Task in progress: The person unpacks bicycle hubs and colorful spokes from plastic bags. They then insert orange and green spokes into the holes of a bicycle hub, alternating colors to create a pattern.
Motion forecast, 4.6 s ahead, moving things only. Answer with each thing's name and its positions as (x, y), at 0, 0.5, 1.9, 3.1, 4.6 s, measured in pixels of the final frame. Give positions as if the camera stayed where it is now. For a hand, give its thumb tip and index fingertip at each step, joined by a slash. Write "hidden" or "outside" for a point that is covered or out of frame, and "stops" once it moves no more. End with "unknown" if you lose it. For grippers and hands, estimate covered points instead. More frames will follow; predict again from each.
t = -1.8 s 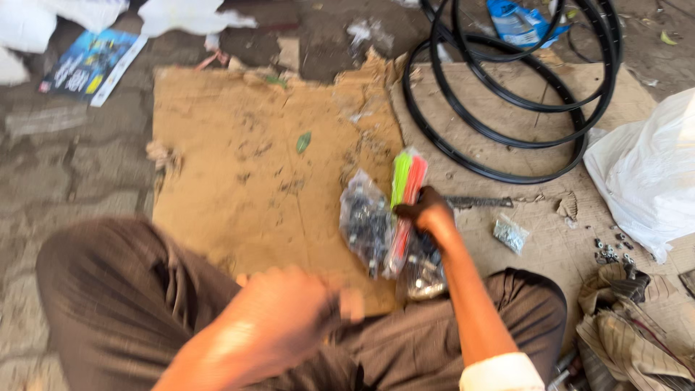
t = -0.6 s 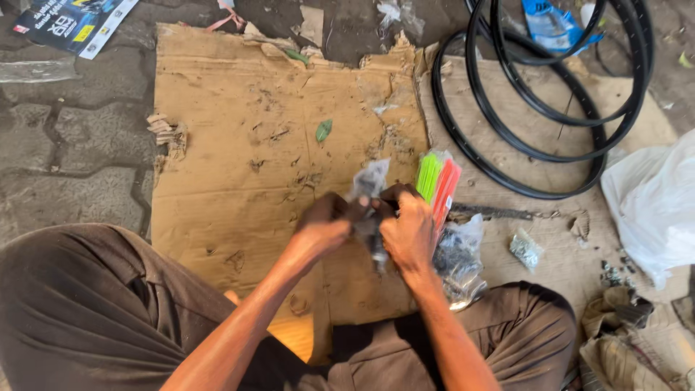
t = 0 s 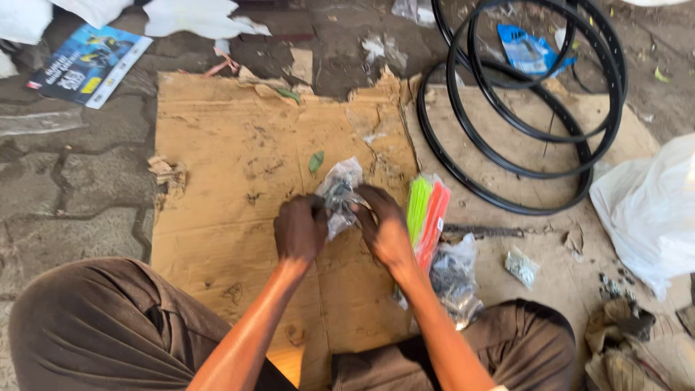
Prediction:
clear plastic hub bag: (340, 195) (349, 206) (345, 214) (345, 232) (386, 254)
left hand: (327, 210)/(324, 205) (340, 215)/(339, 217) (324, 237)/(323, 217) (322, 252)/(326, 206) (372, 263)/(374, 246)
right hand: (354, 202)/(355, 185) (351, 221)/(354, 216) (336, 219)/(342, 202) (368, 214)/(364, 207) (401, 207)/(386, 198)

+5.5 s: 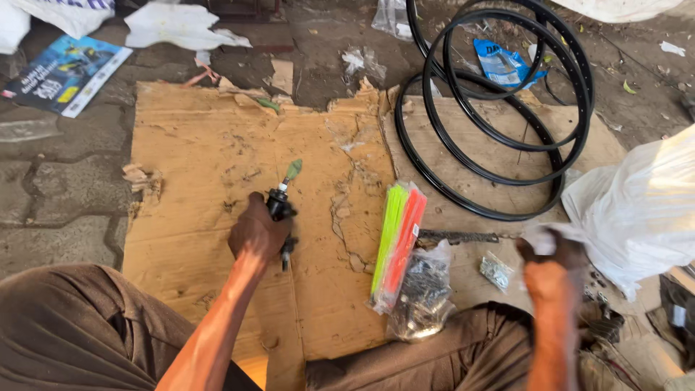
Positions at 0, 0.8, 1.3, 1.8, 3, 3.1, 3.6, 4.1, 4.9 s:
clear plastic hub bag: (546, 239) (542, 264) stops
clear plastic hub bag: (421, 291) (393, 309) (341, 279) (336, 271) (347, 248) (343, 246) (337, 231) (364, 236) (484, 248)
black bicycle hub: (287, 248) (290, 235) (293, 223) stops
black bicycle hub: hidden hidden hidden hidden hidden (343, 233) (337, 233) (353, 249) (226, 216)
left hand: (295, 219)/(263, 208) (322, 200)/(313, 219) (333, 254)/(312, 245) (324, 234)/(325, 230) (334, 286)/(337, 270) (326, 269)/(325, 244) (343, 253)/(318, 235) (375, 275)/(346, 233) (243, 202)/(223, 200)
right hand: (527, 241)/(538, 236) (407, 262)/(404, 252) (359, 254)/(357, 249) (346, 251)/(348, 243) (380, 195)/(384, 198) (379, 197)/(379, 197) (339, 220)/(343, 218) (373, 204)/(368, 211) (538, 239)/(531, 233)

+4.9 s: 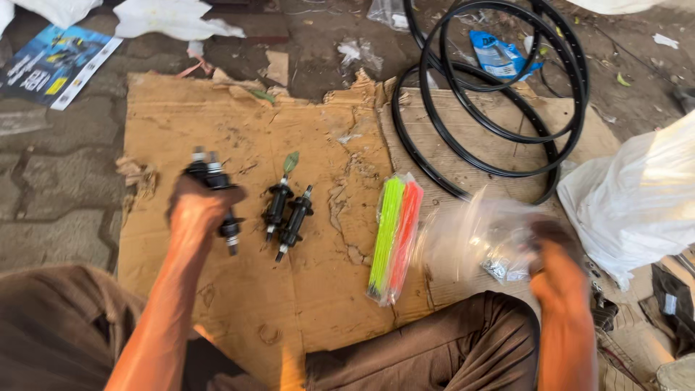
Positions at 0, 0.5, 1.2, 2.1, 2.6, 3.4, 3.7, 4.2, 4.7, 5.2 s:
clear plastic hub bag: (483, 237) (567, 214) stops
black bicycle hub: (195, 174) (258, 186) (258, 196) stops
black bicycle hub: (224, 206) (274, 213) hidden (274, 213) stops
bundle of orange spokes: (406, 239) (408, 220) (424, 146) (372, 148) (375, 176) (398, 188) (385, 213) (389, 207) (528, 164) (399, 198)
clear plastic spoke sleeve: (406, 239) (408, 220) (424, 146) (372, 147) (376, 176) (399, 188) (373, 233) (357, 240) (298, 184) (224, 180)
left hand: (241, 192)/(220, 190) (274, 188)/(255, 193) (317, 171)/(314, 171) (382, 198)/(367, 154) (360, 164)/(371, 189) (361, 168)/(378, 204) (354, 185)/(379, 207) (354, 201)/(372, 192) (289, 176)/(288, 185) (175, 123)/(224, 142)
right hand: (536, 230)/(529, 223) (389, 247)/(416, 229) (427, 182)/(431, 173) (397, 142)/(390, 132) (389, 141)/(388, 144) (408, 154)/(395, 147) (383, 156)/(373, 157) (351, 206)/(353, 211) (636, 115)/(587, 137) (380, 186)/(382, 189)

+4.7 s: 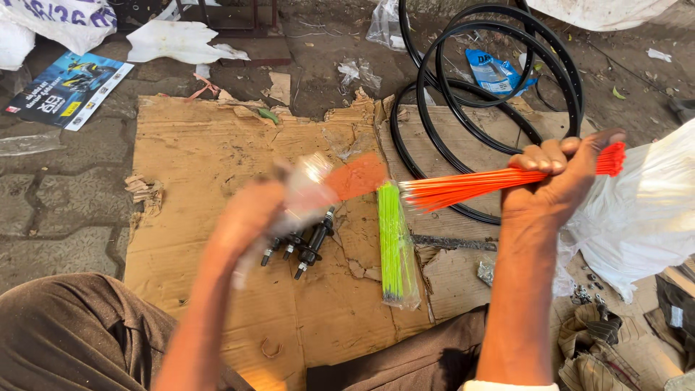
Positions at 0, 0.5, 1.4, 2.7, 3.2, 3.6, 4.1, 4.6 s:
bundle of orange spokes: (510, 179) (393, 214) (339, 214) stops
bundle of neon green spokes: (391, 241) (391, 241) (391, 241) (390, 240) (360, 215) (336, 214) (334, 225) (327, 229)
clear plastic spoke sleeve: (295, 201) (227, 198) (271, 197) (88, 156) (100, 154) stops
clear plastic spoke sleeve: (394, 241) (394, 241) (394, 241) (392, 240) (360, 220) (334, 214) (333, 225) (329, 226)
left hand: (290, 192)/(288, 200) (181, 144)/(227, 161) (281, 186)/(285, 194) (168, 145)/(169, 128) (348, 204)/(358, 211) (338, 220)/(346, 227) (309, 208)/(330, 243) (313, 210)/(331, 245)
right hand: (618, 131)/(573, 152) (377, 200)/(379, 204) (358, 191)/(361, 187) (394, 237)/(412, 228) (391, 228)/(382, 221) (353, 197)/(350, 183) (350, 186)/(347, 197) (346, 213)/(343, 206)

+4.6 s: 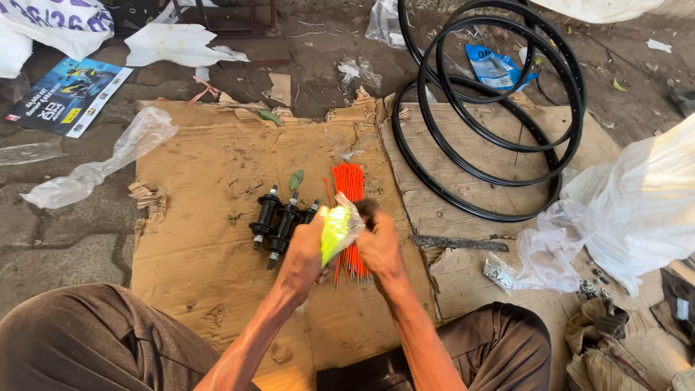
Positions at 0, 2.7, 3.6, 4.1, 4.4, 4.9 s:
black bicycle hub: (324, 239) (324, 239) (324, 239) (326, 235) (306, 215) (314, 178)
bundle of neon green spokes: (337, 231) (432, 180) (398, 217) (373, 218) stops
clear plastic spoke sleeve: (339, 229) hidden (2, 170) stops
small bunch of orange spokes: hidden hidden hidden hidden (371, 216) (415, 196)
right hand: (354, 215)/(350, 207) (409, 194)/(413, 203) (409, 212)/(414, 219) (352, 209)/(365, 206) (364, 207)/(372, 207) (400, 203)/(400, 192)

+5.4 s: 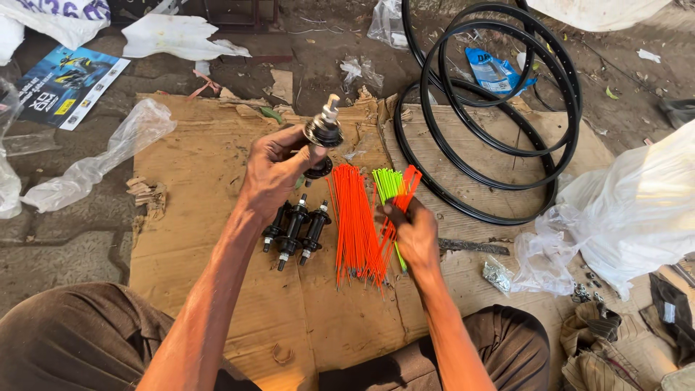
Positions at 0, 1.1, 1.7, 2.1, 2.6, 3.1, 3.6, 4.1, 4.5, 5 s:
black bicycle hub: (321, 139) (337, 141) (346, 145) (350, 151) (349, 148) (347, 145) (354, 153) (355, 151) (354, 152) (354, 143)
small bunch of orange spokes: (396, 217) (449, 207) (548, 93) (528, 90) (527, 100) (538, 79) (470, 98) (502, 86) (488, 81) (468, 116)
left hand: (323, 146)/(327, 130) (340, 145)/(346, 123) (348, 152)/(357, 133) (352, 158)/(362, 138) (345, 153)/(359, 141) (337, 147)/(356, 141) (346, 154)/(364, 147) (346, 152)/(363, 144) (346, 153)/(366, 145) (347, 146)/(364, 151)
right hand: (387, 205)/(385, 205) (414, 228)/(405, 217) (485, 96)/(509, 84) (471, 98)/(490, 86) (477, 112)/(472, 99) (511, 67)/(540, 45) (452, 131)/(444, 115) (490, 68)/(507, 41) (484, 65)/(495, 43) (439, 112)/(435, 91)

